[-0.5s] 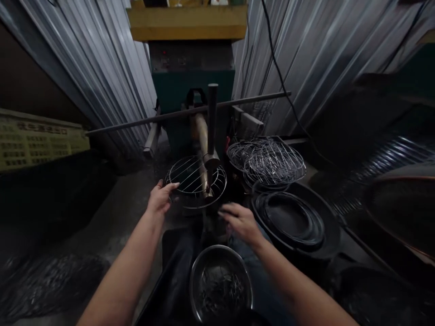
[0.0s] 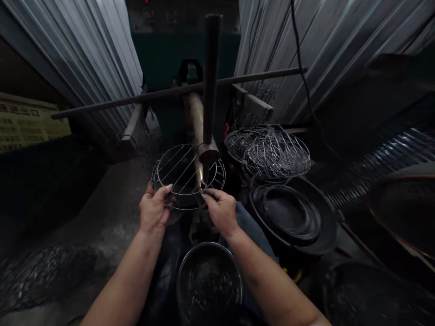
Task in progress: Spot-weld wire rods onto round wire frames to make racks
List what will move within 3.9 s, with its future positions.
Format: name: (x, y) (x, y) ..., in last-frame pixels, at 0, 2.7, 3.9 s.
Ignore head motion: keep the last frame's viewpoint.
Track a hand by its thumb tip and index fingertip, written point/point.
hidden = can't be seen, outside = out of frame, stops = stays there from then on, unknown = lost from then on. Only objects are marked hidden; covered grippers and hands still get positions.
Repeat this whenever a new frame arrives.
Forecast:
round wire rack: (188, 177) (205, 183) (188, 174)
right hand: (204, 194)/(201, 191) (213, 260)/(207, 258) (206, 193)/(205, 193)

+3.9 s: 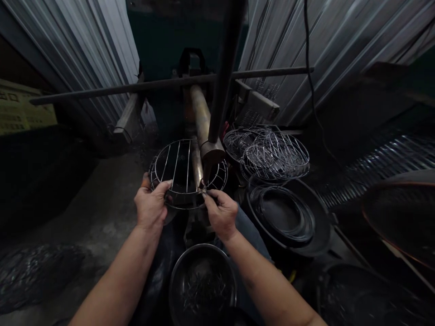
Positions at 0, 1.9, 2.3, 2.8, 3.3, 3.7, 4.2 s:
short wire rod: hidden hidden hidden (204, 197) (202, 193) (203, 191) (203, 188)
left hand: (172, 180)/(160, 172) (169, 174)/(159, 173) (169, 176)/(157, 174) (172, 183)/(159, 178) (173, 179)/(160, 172) (175, 176)/(160, 167) (177, 172)/(163, 167)
right hand: (205, 195)/(203, 194) (203, 308)/(200, 302) (214, 297)/(206, 296) (208, 201)/(201, 202) (203, 198)/(202, 195) (205, 195)/(204, 195) (206, 191)/(204, 191)

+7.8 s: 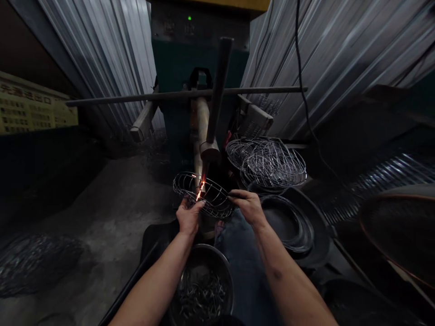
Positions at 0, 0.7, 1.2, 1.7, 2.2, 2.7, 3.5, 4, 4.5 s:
right hand: (227, 197)/(227, 195) (226, 194)/(224, 191) (213, 182)/(209, 181) (213, 182)/(211, 181) (211, 181)/(209, 179) (221, 184)/(219, 184) (234, 198)/(232, 196) (225, 194)/(223, 194) (218, 186)/(216, 187)

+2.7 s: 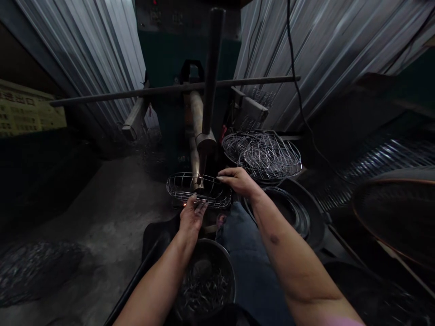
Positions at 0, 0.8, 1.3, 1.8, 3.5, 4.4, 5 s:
round wire rack: (198, 190) (206, 190) (208, 194) (203, 190) stops
left hand: (196, 197)/(194, 198) (206, 204)/(198, 191) (203, 199)/(194, 186) unknown
right hand: (218, 179)/(216, 179) (232, 192)/(230, 191) (223, 189)/(221, 189) (216, 182)/(214, 183) (213, 181)/(213, 181) (213, 179)/(211, 178) (225, 187)/(224, 184)

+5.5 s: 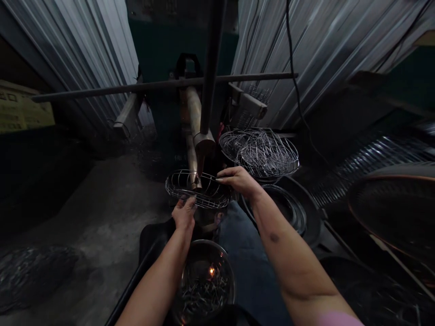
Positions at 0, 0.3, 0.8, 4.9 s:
round wire rack: (198, 188) (199, 190) (197, 189) (201, 202)
left hand: (195, 197)/(187, 196) (196, 198)/(190, 198) (194, 197)/(194, 199) (208, 216)/(191, 200)
right hand: (215, 181)/(216, 178) (222, 186)/(221, 183) (210, 175)/(209, 176) (213, 199)/(212, 197)

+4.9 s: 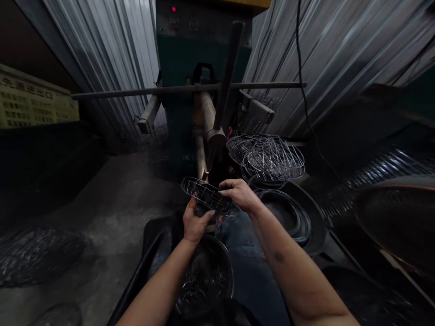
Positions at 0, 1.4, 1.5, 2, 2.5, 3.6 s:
round wire rack: (207, 196) (200, 185) (200, 185) (199, 183) (204, 186) (205, 189)
left hand: (213, 210)/(197, 194) (206, 192)/(198, 180) (205, 191)/(198, 180) (202, 191)/(196, 179) (206, 193)/(201, 182) (206, 191)/(199, 183)
right hand: (219, 193)/(218, 191) (218, 178)/(218, 177) (217, 177)/(217, 177) (216, 177)/(216, 176) (217, 177)/(218, 178) (242, 197)/(241, 195)

